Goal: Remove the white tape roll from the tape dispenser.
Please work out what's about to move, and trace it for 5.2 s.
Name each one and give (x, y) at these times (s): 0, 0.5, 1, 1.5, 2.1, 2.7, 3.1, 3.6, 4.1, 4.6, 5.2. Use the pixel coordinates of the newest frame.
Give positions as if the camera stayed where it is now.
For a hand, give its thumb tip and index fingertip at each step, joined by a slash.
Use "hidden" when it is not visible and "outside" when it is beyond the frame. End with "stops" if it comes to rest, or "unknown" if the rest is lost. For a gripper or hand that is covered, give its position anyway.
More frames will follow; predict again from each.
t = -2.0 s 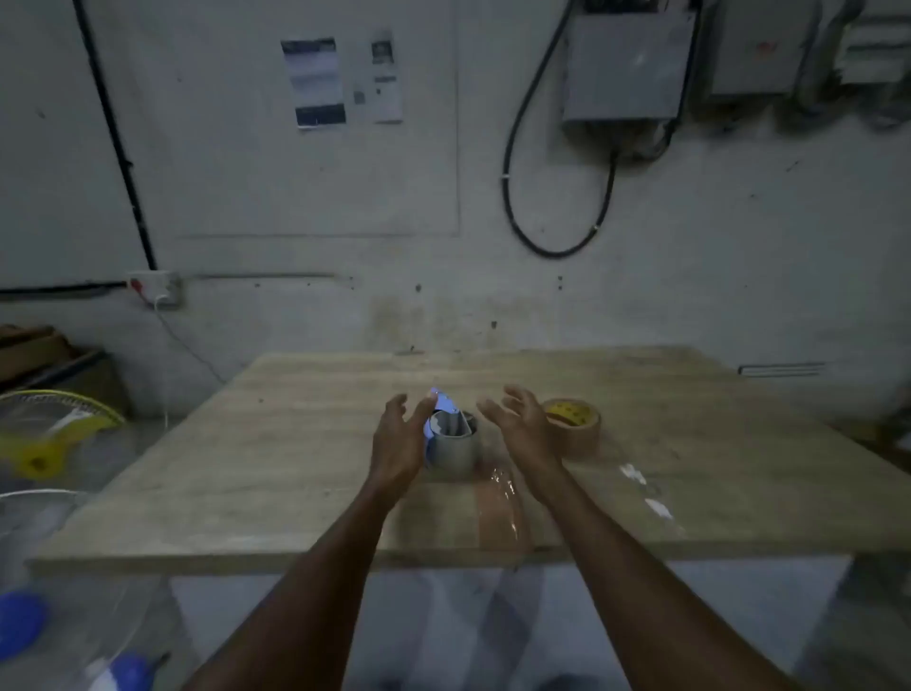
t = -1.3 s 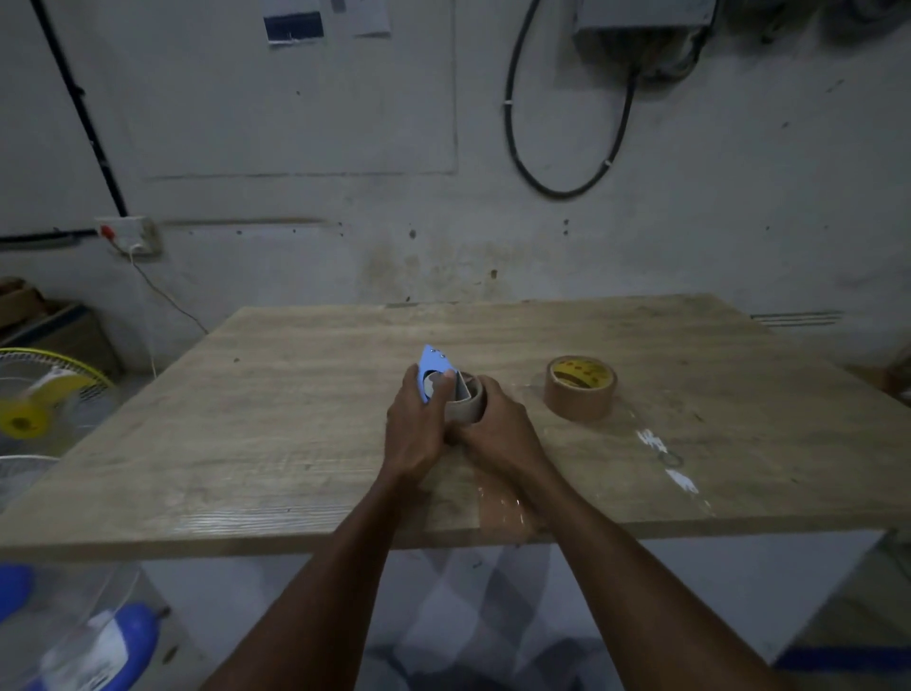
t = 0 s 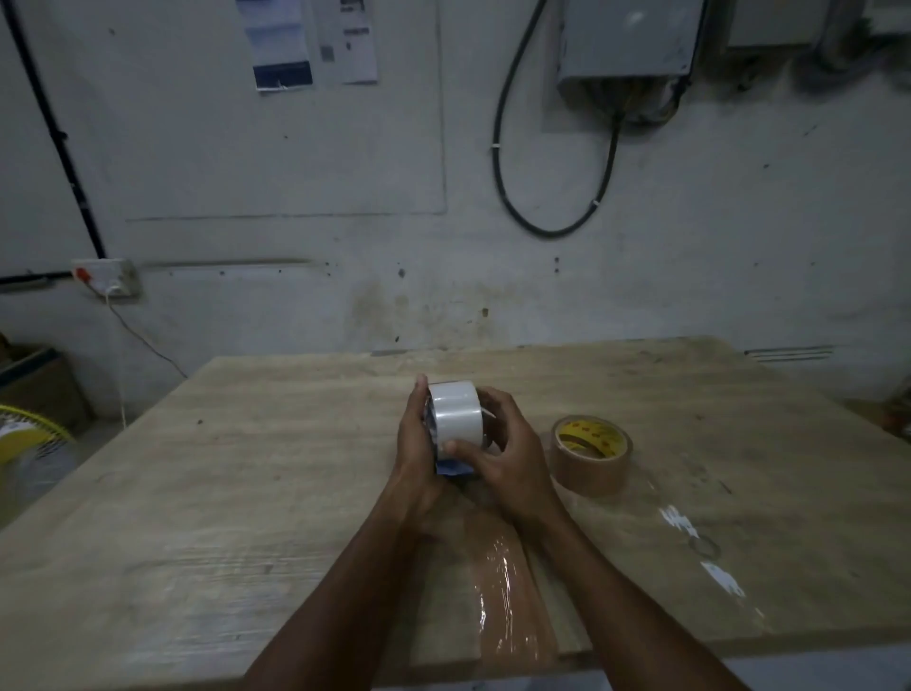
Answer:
blue tape dispenser: (451, 442) (450, 444) (452, 447) (462, 452) (459, 448) (461, 450) (457, 446) (448, 437) (434, 429) (436, 429) (443, 431)
white tape roll: (457, 417) (456, 424) (456, 426) (465, 418) (455, 414) (457, 418) (463, 417) (474, 412) (491, 395) (500, 388) (500, 388)
left hand: (425, 378)/(464, 400) (431, 386)/(469, 405) (431, 387)/(470, 406) (442, 395)/(474, 409) (437, 395)/(469, 403) (439, 396)/(470, 407) (436, 390)/(471, 400) (426, 387)/(462, 399) (404, 388)/(445, 395) (402, 397)/(445, 398) (416, 389)/(455, 403)
right hand: (443, 446)/(469, 392) (448, 435)/(450, 414) (453, 442)/(452, 418) (461, 414)/(463, 402) (473, 400)/(476, 393) (450, 430)/(475, 371) (459, 423)/(479, 371) (474, 413)/(493, 370) (499, 390)/(510, 366) (524, 381)/(505, 381) (525, 381)/(507, 385)

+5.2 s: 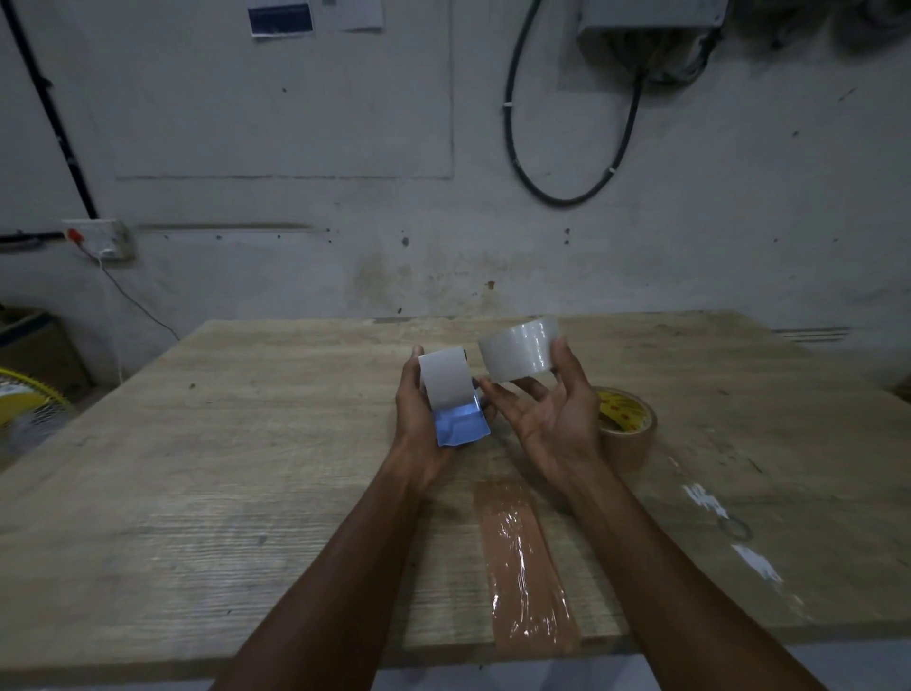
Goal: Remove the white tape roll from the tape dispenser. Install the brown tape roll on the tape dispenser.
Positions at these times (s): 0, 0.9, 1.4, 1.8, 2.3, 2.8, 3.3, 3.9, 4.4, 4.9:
blue tape dispenser: (453, 399) (497, 395) (497, 394) (491, 395) (491, 396) (491, 396) (486, 396) (470, 389) (472, 393) (475, 398)
white tape roll: (520, 350) (707, 297) (757, 339) (730, 363) (716, 389) stops
brown tape roll: (621, 427) (621, 427) (621, 427) (621, 427) (621, 427) (621, 427) (598, 423) (567, 327) (535, 352) (525, 367)
left hand: (423, 353)/(466, 369) (470, 352)/(514, 365) (477, 353)/(516, 365) (471, 358)/(509, 374) (470, 354)/(504, 367) (469, 352)/(508, 368) (467, 353)/(508, 374) (449, 353)/(483, 368) stops
right hand: (545, 346)/(523, 351) (705, 305)/(718, 303) (745, 336)/(793, 334) (698, 370)/(763, 347) (687, 391)/(730, 386) (649, 373)/(682, 350) (564, 442)/(621, 382) (555, 340)/(568, 324) (520, 401)/(554, 322) (513, 416)/(539, 330)

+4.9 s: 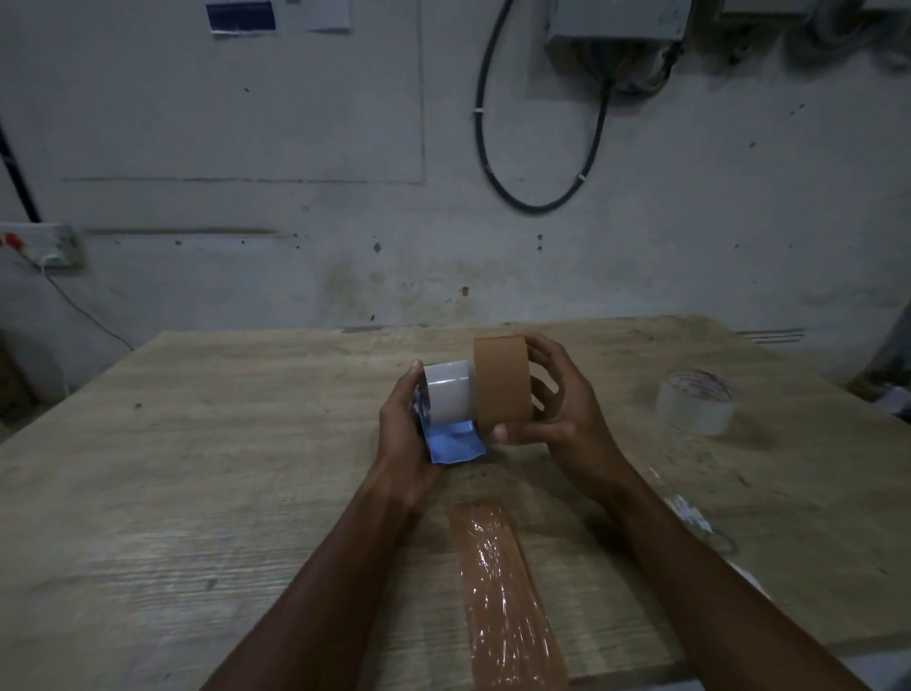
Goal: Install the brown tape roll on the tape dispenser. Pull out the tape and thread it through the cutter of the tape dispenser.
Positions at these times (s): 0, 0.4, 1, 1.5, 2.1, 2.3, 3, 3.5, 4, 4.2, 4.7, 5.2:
brown tape roll: (503, 383) (496, 387) (471, 397) (465, 402) (450, 411) (451, 411) (467, 415) (471, 416) (473, 417) (477, 419) (488, 418) (488, 422)
left hand: (420, 369)/(459, 378) (427, 369)/(462, 374) (429, 370)/(448, 371) (425, 370)/(450, 376) (413, 361)/(454, 381) (416, 354)/(460, 381) (427, 358)/(459, 375) (433, 357)/(465, 375) (437, 356)/(464, 373) (443, 355)/(460, 373) (495, 393)/(485, 395) (496, 409)/(481, 372)
right hand: (490, 432)/(516, 340) (487, 425)/(504, 343) (468, 447)/(476, 366) (482, 401)/(463, 395) (457, 434)/(446, 416) (452, 432)/(445, 418) (496, 388)/(500, 359) (500, 387)/(500, 367) (504, 385)/(501, 378) (505, 385)/(503, 383) (520, 376)/(519, 377) (507, 372)/(508, 373)

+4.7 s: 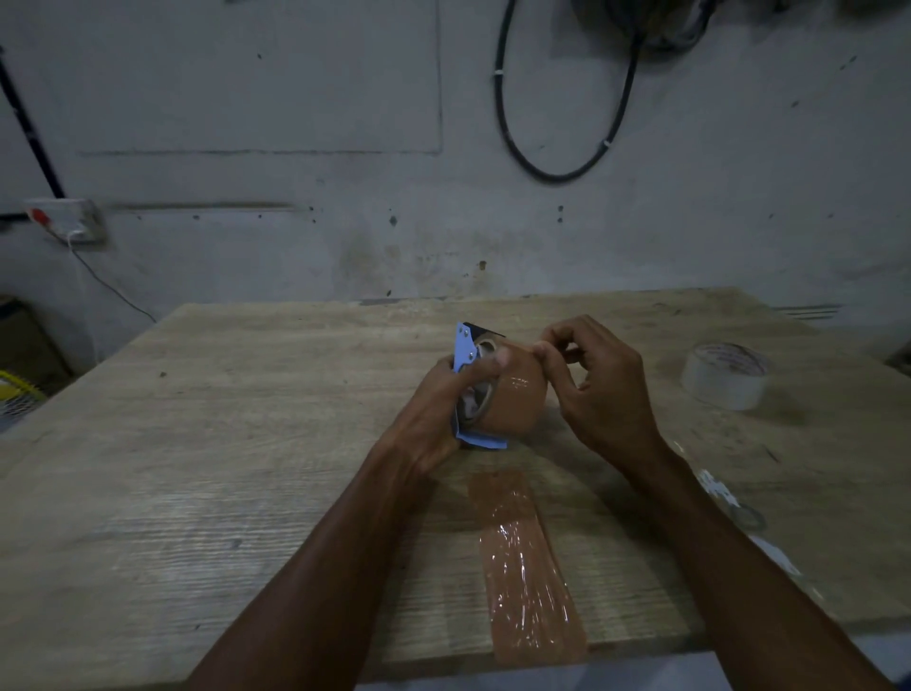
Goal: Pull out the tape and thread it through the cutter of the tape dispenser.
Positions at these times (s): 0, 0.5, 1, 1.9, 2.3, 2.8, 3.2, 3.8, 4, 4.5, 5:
blue tape dispenser: (474, 388) (478, 383) (474, 385) (475, 374) (467, 361) stops
brown tape roll: (508, 389) (508, 393) (504, 393) (506, 389) (492, 401) (498, 411) stops
left hand: (516, 363)/(504, 367) (516, 380)/(500, 343) (515, 379)/(477, 321) (521, 380)/(472, 307) (492, 335)/(473, 318) (494, 361)/(477, 332) (495, 360)/(469, 328) (497, 354)/(485, 338) (499, 355)/(492, 341) (498, 355)/(480, 333) (497, 357)/(479, 333)
right hand: (541, 346)/(541, 348) (528, 342)/(529, 343) (523, 323)/(519, 335) (513, 313)/(511, 311) (491, 307)/(487, 312) (505, 323)/(500, 338) (514, 341)/(506, 347) (520, 324)/(509, 335) (514, 314)/(505, 333) (512, 326)/(511, 333) (506, 315)/(501, 315)

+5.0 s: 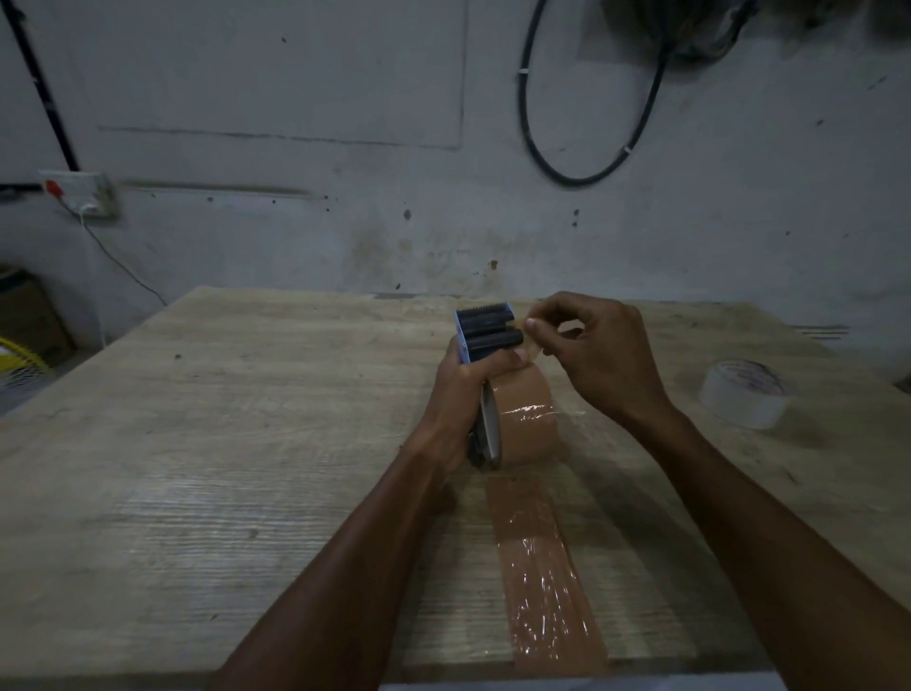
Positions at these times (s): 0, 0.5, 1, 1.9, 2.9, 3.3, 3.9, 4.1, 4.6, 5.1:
right hand: (534, 319)/(530, 319) (530, 313)/(525, 309) (520, 315)/(520, 304) (537, 334)/(526, 324) (540, 309)/(522, 313) (537, 299)/(519, 306) (539, 290)/(519, 296) (540, 292)/(517, 298) (541, 294)/(525, 300) (527, 297)/(508, 304)

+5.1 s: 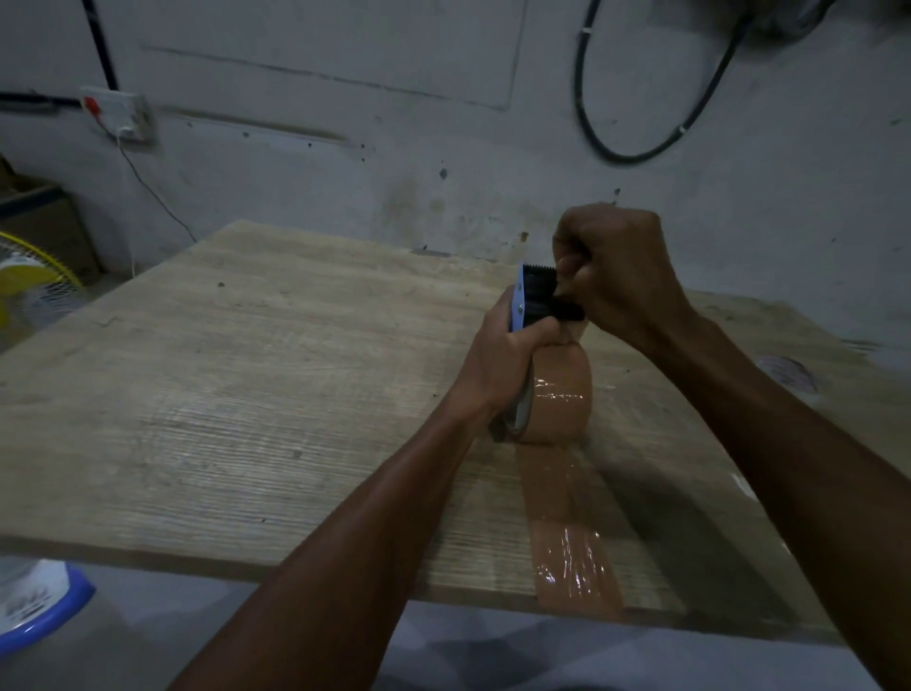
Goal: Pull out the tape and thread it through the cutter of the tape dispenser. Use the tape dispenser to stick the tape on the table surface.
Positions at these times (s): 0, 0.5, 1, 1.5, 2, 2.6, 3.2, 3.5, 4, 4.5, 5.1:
blue tape dispenser: (530, 333) (527, 333) (525, 334) (527, 336) (530, 340) (531, 343) (534, 340) (515, 333) (558, 318) (619, 378) (619, 586)
brown tape roll: (555, 393) (555, 392) (549, 387) (559, 392) (563, 398) (557, 396) (549, 394) (547, 376) (614, 337) (599, 425) outside
left hand: (560, 326)/(554, 303) (560, 324)/(554, 299) (550, 325)/(552, 310) (574, 331)/(563, 321) (579, 334)/(562, 321) (572, 335)/(565, 320) (526, 268)/(576, 302) (514, 256)/(533, 310) (583, 266)/(542, 309) (624, 248)/(605, 258) (583, 467)/(556, 454)
right hand: (585, 261)/(565, 266) (578, 242)/(552, 253) (558, 253)/(558, 254) (567, 289)/(561, 288) (561, 287)/(558, 293) (563, 256)/(551, 254) (571, 257)/(568, 243) (667, 188)/(666, 190) (530, 343)/(546, 340) (615, 351)/(598, 393) (612, 546)/(584, 560)

